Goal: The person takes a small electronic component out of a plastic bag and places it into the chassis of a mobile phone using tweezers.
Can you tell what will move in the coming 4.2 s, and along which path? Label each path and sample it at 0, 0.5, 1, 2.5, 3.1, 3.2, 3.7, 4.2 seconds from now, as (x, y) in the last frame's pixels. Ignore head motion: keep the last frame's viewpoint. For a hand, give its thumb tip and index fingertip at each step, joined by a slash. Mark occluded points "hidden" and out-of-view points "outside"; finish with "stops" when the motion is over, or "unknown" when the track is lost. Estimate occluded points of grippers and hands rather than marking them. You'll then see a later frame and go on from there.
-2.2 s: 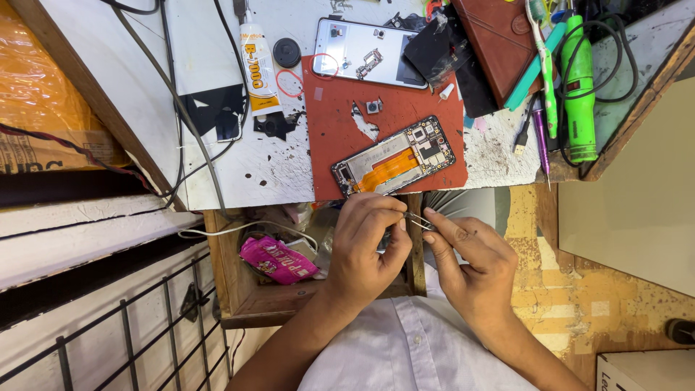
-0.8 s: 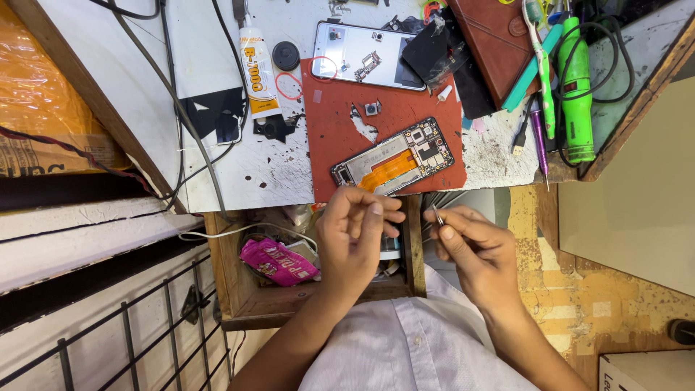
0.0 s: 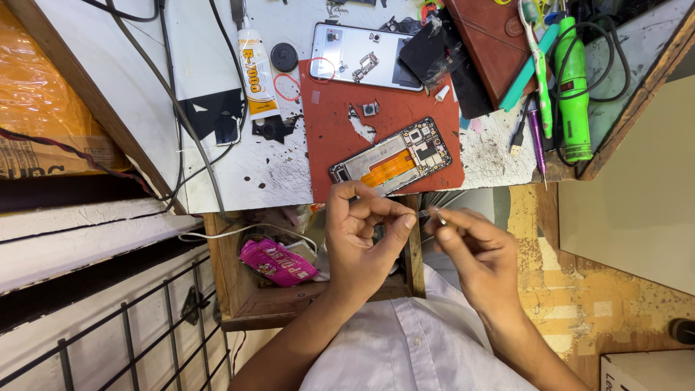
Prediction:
metal tweezers: (440, 219) (432, 216) (435, 215) (458, 110) (454, 109) (454, 109) (443, 107) (442, 112)
left hand: (408, 218)/(375, 193) (405, 219)/(372, 197) (402, 218)/(373, 200) (366, 103)/(370, 93) (367, 104)/(367, 98) (367, 104)/(367, 98) (370, 108)/(370, 98) (363, 114)/(363, 103)
right hand: (441, 233)/(436, 214) (436, 232)/(432, 211) (435, 232)/(440, 209) (423, 109)/(423, 95) (414, 102)/(417, 99) (414, 102)/(418, 101) (405, 100)/(410, 99) (402, 106)/(406, 104)

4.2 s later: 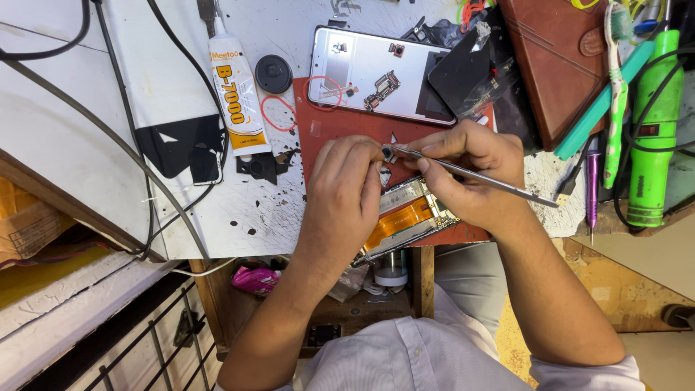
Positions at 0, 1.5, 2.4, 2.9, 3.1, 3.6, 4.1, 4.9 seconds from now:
metal tweezers: (476, 176) (474, 192) (462, 194) (463, 198) (461, 192) (465, 197) (468, 199) (462, 201)
left hand: (374, 166)/(375, 155) (368, 167)/(366, 141) (382, 167)/(378, 157) stops
right hand: (425, 160)/(429, 158) (424, 177)/(434, 170) (416, 177)/(428, 173) (415, 179)/(427, 175) (422, 177)/(431, 170) (426, 185)/(433, 173) (429, 186)/(438, 176) (419, 187)/(442, 186)

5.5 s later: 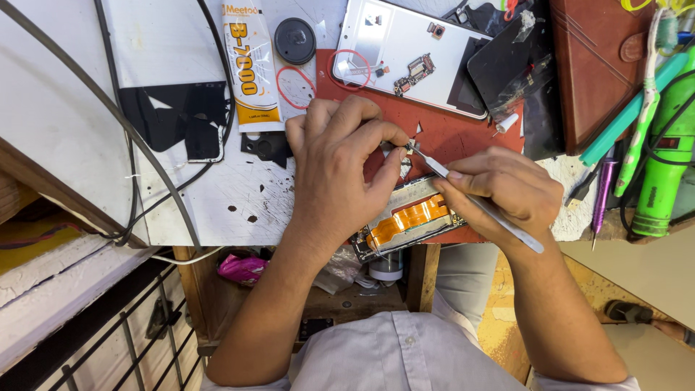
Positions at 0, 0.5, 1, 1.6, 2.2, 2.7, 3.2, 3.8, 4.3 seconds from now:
right hand: (436, 177)/(462, 181) (438, 179)/(467, 179) (443, 178)/(473, 183) (440, 179)/(470, 183) (439, 178)/(472, 187) (444, 177)/(476, 186) (442, 178)/(473, 182) (446, 174)/(463, 163) (440, 177)/(453, 169)

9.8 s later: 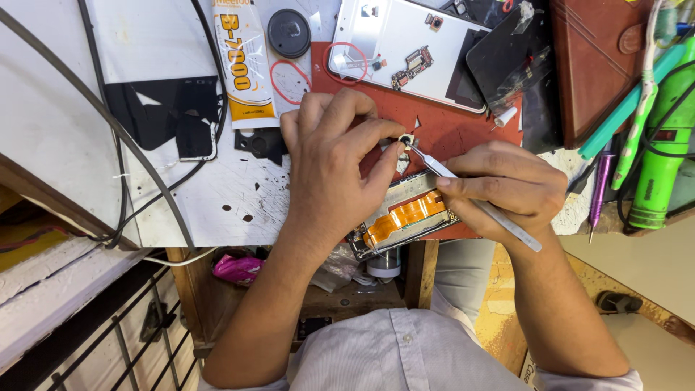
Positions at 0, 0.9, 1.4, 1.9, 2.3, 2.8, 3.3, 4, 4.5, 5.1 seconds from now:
metal tweezers: (477, 199) (555, 228) (532, 221) (510, 243) (449, 225) (565, 240) (575, 229) (568, 262) (460, 219) (446, 208)
small square camera module: (406, 140) (402, 152) (448, 191) (436, 161) (378, 173) hidden hidden (465, 151) (458, 157) (444, 155)
left hand: (401, 148)/(399, 133) (398, 170)/(405, 139) (438, 199)/(451, 183) (428, 179)/(443, 154) (371, 198)/(386, 172) outside (373, 286)/(384, 285) (454, 159)/(469, 149) (447, 154)/(455, 149) (432, 152)/(439, 152)
right hand: (437, 183)/(441, 175) (603, 220)/(569, 226) (492, 226)/(516, 198) (491, 235)/(510, 203) (444, 232)/(458, 176) (531, 220)/(527, 224) (543, 208)/(534, 215) (532, 231)/(529, 234) (461, 207)/(463, 171) (448, 207)/(442, 170)

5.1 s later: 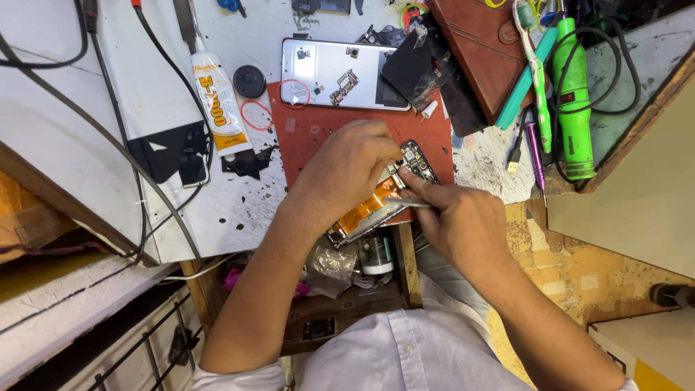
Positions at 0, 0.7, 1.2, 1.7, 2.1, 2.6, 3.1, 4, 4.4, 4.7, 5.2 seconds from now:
metal tweezers: (413, 203) (412, 213) (417, 228) (507, 232) (502, 222) (462, 224) (572, 207) (539, 223) (352, 98) (336, 78) (337, 94)
small square camera module: (397, 161) (392, 168) (392, 168) (385, 166) (347, 161) stops
left hand: (386, 160)/(393, 159) (381, 176)/(385, 156) (384, 246)/(356, 178) (385, 234)/(360, 161) (354, 192)/(351, 190) (387, 245)/(387, 229) (274, 183)/(274, 192) (287, 111)/(287, 101) (312, 130)/(316, 120) (300, 127)/(298, 112) (293, 132)/(297, 124)
right hand: (415, 203)/(401, 173) (413, 209)/(403, 177) (431, 234)/(436, 210) (548, 213)/(487, 217) (532, 212)/(494, 212) (450, 220)/(434, 215) (585, 188)/(550, 203) (553, 205)/(519, 228) (328, 134)/(321, 120) (318, 110)/(308, 103) (308, 124)/(301, 114)

